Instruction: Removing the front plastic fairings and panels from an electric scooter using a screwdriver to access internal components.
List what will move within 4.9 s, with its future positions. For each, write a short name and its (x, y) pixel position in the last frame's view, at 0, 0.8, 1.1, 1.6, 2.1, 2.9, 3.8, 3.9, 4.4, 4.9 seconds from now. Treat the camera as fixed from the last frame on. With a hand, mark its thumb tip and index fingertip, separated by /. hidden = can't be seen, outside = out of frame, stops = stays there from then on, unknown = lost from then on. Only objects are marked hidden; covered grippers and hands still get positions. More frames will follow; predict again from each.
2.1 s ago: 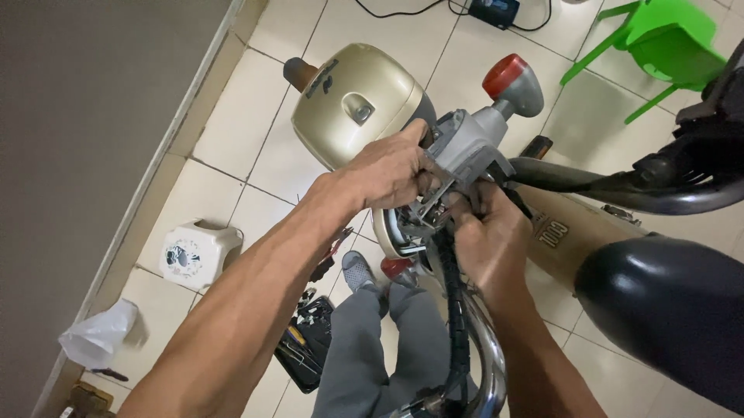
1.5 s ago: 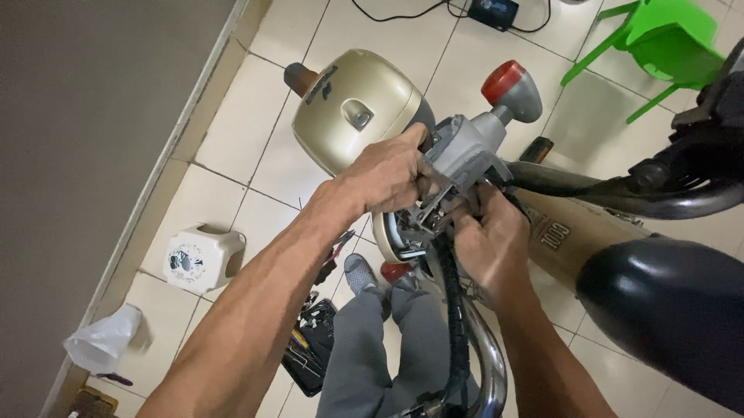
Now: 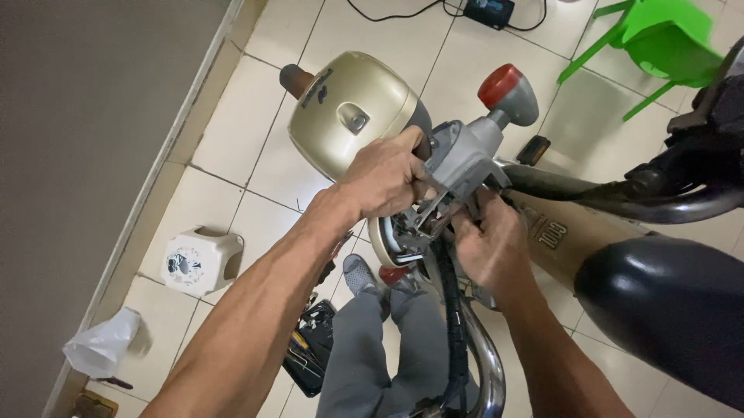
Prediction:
dark grey rear cover panel: hidden hidden hidden hidden (473, 210) (470, 230) (503, 219) stops
left hand: (431, 194)/(422, 179) (436, 199)/(440, 190) (437, 201)/(437, 188) (432, 198)/(426, 192) (435, 196)/(418, 189) (433, 194)/(413, 203) (435, 183)/(428, 187) (438, 183)/(434, 185) (439, 182)/(437, 183) (444, 183)/(433, 189)
right hand: (458, 206)/(464, 204) (455, 204)/(448, 204) (453, 206)/(447, 194) (449, 214)/(454, 204) (458, 209)/(459, 213) (466, 239)/(465, 237) (506, 192)/(441, 125) (504, 192)/(439, 126) (499, 181)/(466, 137) (494, 190)/(461, 141)

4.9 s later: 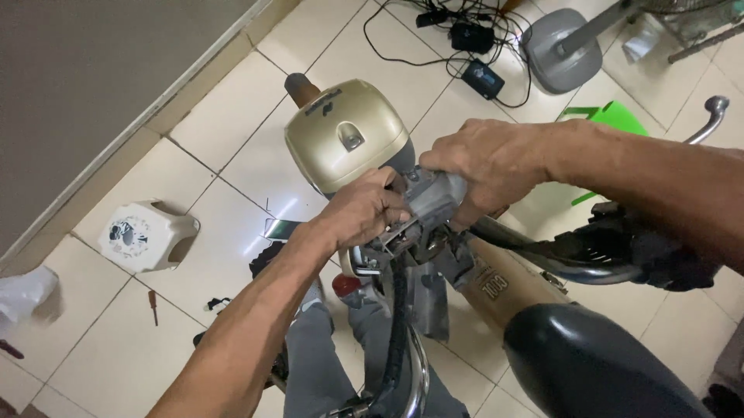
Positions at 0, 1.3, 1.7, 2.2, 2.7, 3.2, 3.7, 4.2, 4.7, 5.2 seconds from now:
left hand: (415, 217)/(405, 220) (406, 219)/(408, 220) (403, 221)/(407, 220) (401, 210)/(402, 192) (391, 204)/(390, 191) (389, 200)/(388, 192) (384, 199)/(377, 183) (393, 201)/(385, 186) (385, 201)/(384, 198) (397, 187)/(399, 162)
right hand: (456, 232)/(438, 185) (459, 217)/(438, 168) (464, 218)/(438, 168) (485, 211)/(446, 158) (484, 177)/(460, 177) (468, 200)/(464, 191) (467, 197)/(458, 181) (474, 171)/(454, 169) (465, 157)/(452, 128) unknown

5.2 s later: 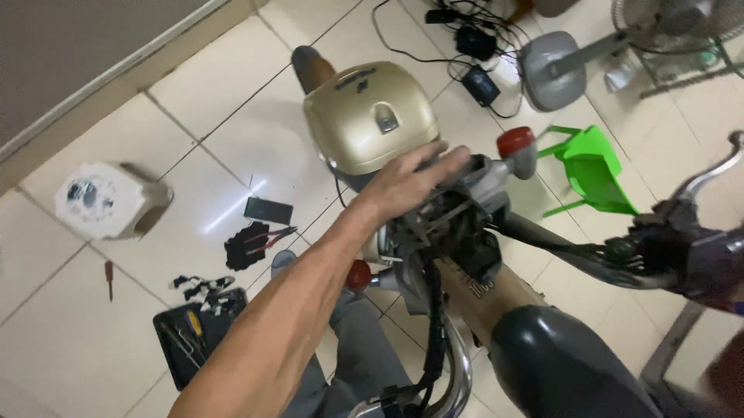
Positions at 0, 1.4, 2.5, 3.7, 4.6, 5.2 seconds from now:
grey front fairing with red turn signal: (479, 186) (513, 186) (495, 193) (477, 182) (451, 172) (450, 171)
dark grey rear cover panel: (479, 253) (492, 252) (493, 263) stops
gold electric scooter with chrome handlebar: (456, 250) (456, 250) (456, 250) (456, 250) (433, 238) (438, 239)
left hand: (477, 166)/(449, 145) (519, 211)/(495, 196) (479, 249)/(455, 226) (463, 229)/(450, 207) (435, 223)/(433, 217) (466, 224)/(447, 210)

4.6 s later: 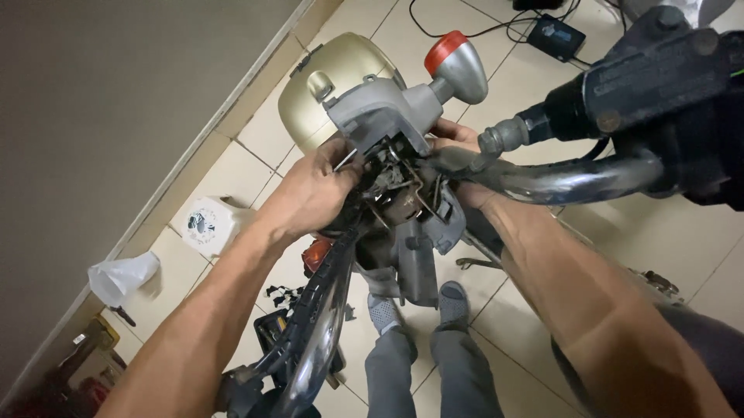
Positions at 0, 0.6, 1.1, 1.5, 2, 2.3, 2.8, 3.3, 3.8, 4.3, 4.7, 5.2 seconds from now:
grey front fairing with red turn signal: (386, 113) (375, 110) hidden hidden hidden hidden hidden (367, 125) (378, 144) (328, 142) (334, 146) (355, 152)
dark grey rear cover panel: (448, 221) (448, 221) hidden hidden hidden hidden hidden hidden (391, 203) (390, 191) (387, 201) (386, 191)
gold electric scooter with chrome handlebar: (407, 203) (411, 201) (427, 197) (429, 194) (438, 191) (415, 203) (425, 204) (410, 206) (438, 214) (428, 213) (434, 220) (429, 227)
left hand: (352, 171)/(359, 166) (362, 158)/(363, 153) (319, 171)/(322, 172) (270, 181)/(267, 184) (289, 174)/(286, 185) (266, 191)/(262, 199) (370, 164)/(375, 156) (356, 186)/(359, 172) (356, 204)/(351, 185) (300, 189)/(309, 169) (302, 197)/(315, 171) (317, 199)/(333, 163)
right hand: (426, 145)/(415, 120) (443, 139)/(436, 123) (504, 169)/(495, 151) (494, 187)/(485, 165) (481, 204)/(471, 179) (433, 230)/(424, 208) (433, 225)/(422, 195) (426, 194)/(430, 161) (396, 173)/(420, 158) (397, 174)/(409, 167) (397, 176)/(412, 194) (390, 181)/(403, 177)

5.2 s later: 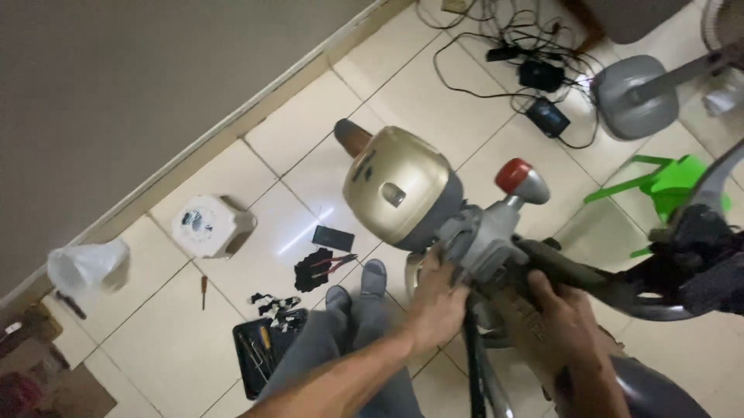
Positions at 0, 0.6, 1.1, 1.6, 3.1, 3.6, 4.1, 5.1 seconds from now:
grey front fairing with red turn signal: (486, 240) (460, 256) (441, 260) (442, 275) (461, 288) (472, 341) (481, 385) (431, 272)
gold electric scooter with chrome handlebar: (494, 290) (473, 287) (465, 280) (460, 277) (465, 303) stops
left hand: (463, 278)/(470, 246) (457, 280)/(441, 251) (456, 299)/(453, 280) (399, 188)/(404, 199) (469, 201)/(470, 205) (456, 205)/(473, 208) (447, 212)/(471, 210) (440, 212)/(476, 209)
right hand: (525, 276)/(519, 266) (509, 292)/(510, 265) (517, 325)/(525, 294) (511, 287)/(516, 300) (418, 285)/(462, 293) unknown

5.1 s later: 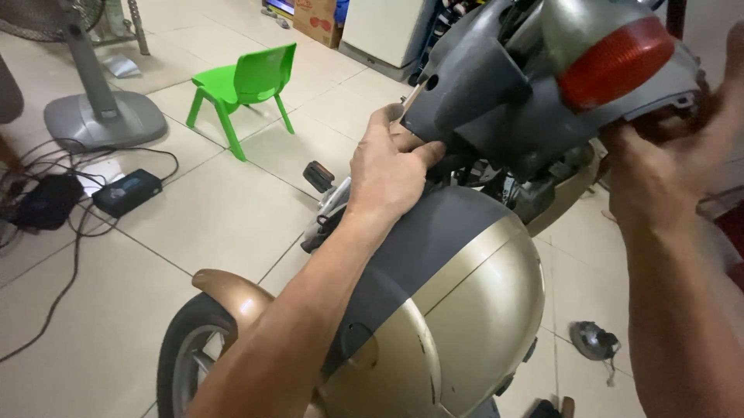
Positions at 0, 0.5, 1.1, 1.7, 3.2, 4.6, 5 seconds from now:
grey front fairing with red turn signal: (581, 116) (579, 116) (584, 110) (586, 112) (579, 115) (558, 107) (530, 93)
gold electric scooter with chrome handlebar: (471, 180) (471, 180) (471, 180) (465, 185) (451, 190) (429, 193) (409, 195)
left hand: (441, 147)/(402, 110) (440, 144)/(405, 106) (440, 142)/(402, 110) (453, 142)/(409, 120) (465, 173)/(458, 133) (448, 176)/(444, 154) (434, 176)/(428, 155)
right hand: (598, 103)/(738, 35) (508, 171)/(525, 169) (511, 166)/(543, 195) (537, 187)/(535, 182) (530, 177)/(553, 202) (550, 159)/(573, 161) (562, 168)/(583, 158)

